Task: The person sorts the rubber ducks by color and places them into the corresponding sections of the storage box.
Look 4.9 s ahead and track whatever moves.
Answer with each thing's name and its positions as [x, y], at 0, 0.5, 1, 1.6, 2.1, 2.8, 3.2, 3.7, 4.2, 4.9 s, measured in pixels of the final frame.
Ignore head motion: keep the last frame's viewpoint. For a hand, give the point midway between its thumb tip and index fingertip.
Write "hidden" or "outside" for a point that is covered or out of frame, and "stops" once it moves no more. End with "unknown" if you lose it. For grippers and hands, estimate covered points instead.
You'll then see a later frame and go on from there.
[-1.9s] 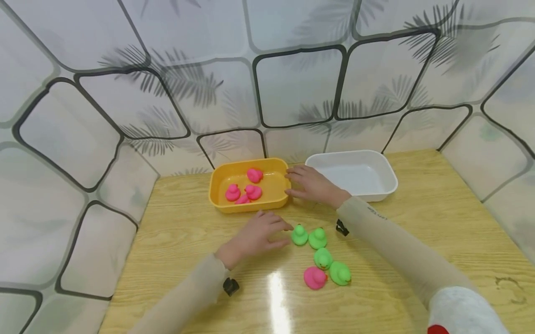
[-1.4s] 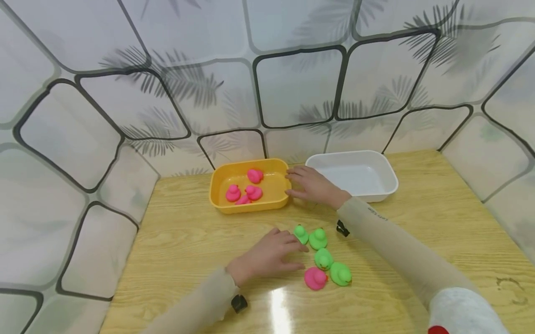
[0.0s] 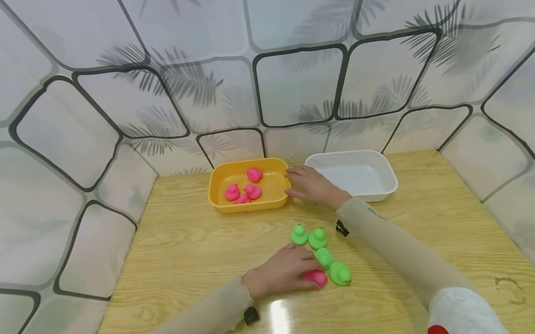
pink rubber duck: [317, 277] [306, 274] [289, 247] [273, 219] [267, 196] [263, 182] [267, 188] [278, 191] stops
left hand: [322, 279] [311, 276] [293, 248] [277, 217] [272, 195] [266, 180] [269, 180] [267, 186] [278, 185] [295, 189]
right hand: [286, 184] [286, 184] [286, 184] [286, 185] [285, 185] [285, 185] [285, 185] [285, 184] [295, 183] [316, 192]

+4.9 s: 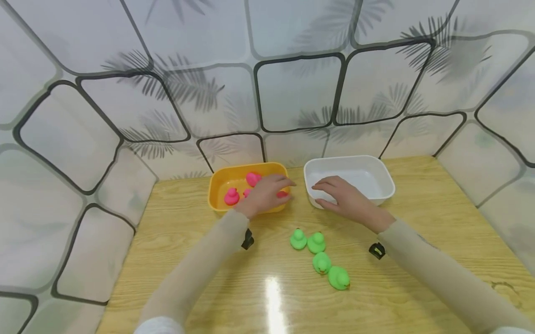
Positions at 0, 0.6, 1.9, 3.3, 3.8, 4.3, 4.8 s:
green rubber duck: [339, 278] [339, 278] [338, 276] [342, 273] [345, 269] [349, 241] [353, 210]
left hand: [294, 192] [310, 198] [313, 201] [316, 199] [317, 199] [315, 195] [313, 195]
right hand: [314, 196] [325, 220] [339, 282] [343, 276] [345, 271] [350, 243] [354, 213]

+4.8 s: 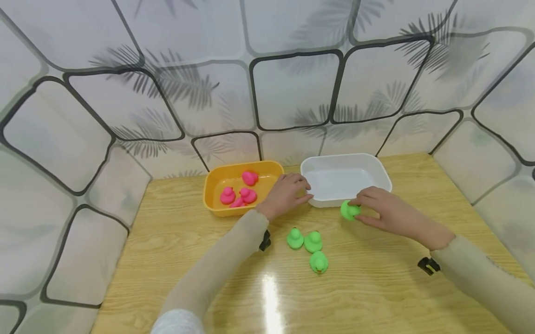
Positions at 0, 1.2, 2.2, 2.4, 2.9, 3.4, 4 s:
green rubber duck: [350, 210] [351, 187] [357, 170] [355, 170] [356, 166] [357, 166] [367, 179]
right hand: [352, 213] [353, 187] [356, 169] [355, 168] [356, 166] stops

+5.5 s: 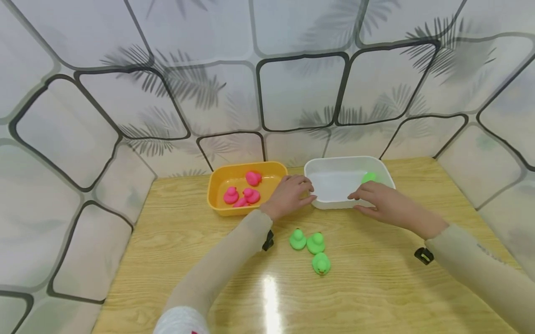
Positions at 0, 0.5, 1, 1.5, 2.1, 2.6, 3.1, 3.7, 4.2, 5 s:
green rubber duck: [321, 263] [321, 263] [321, 263] [321, 263] [321, 265] [322, 266] [328, 264] [339, 256] [345, 242] [351, 219]
right hand: [352, 204] [344, 220] [336, 235] [327, 254] [320, 266] [320, 266] [327, 265] [338, 257] [344, 243] [351, 221]

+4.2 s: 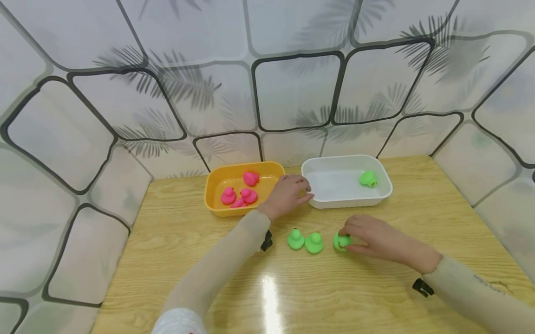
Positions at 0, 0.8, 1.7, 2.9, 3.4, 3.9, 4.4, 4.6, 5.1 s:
green rubber duck: [342, 241] [348, 218] [356, 188] [362, 181] [356, 192] stops
right hand: [342, 242] [349, 220] [357, 190] [362, 179] [364, 186] [353, 200] [339, 215] [335, 218] [326, 232]

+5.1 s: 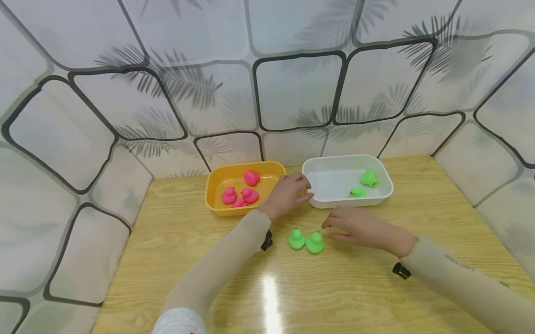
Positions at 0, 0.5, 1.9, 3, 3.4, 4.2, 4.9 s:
green rubber duck: [314, 243] [314, 243] [325, 244] [343, 228] [346, 218] [350, 200] [351, 183]
right hand: [327, 233] [318, 241] [326, 240] [346, 224] [349, 214] [354, 197] [355, 180]

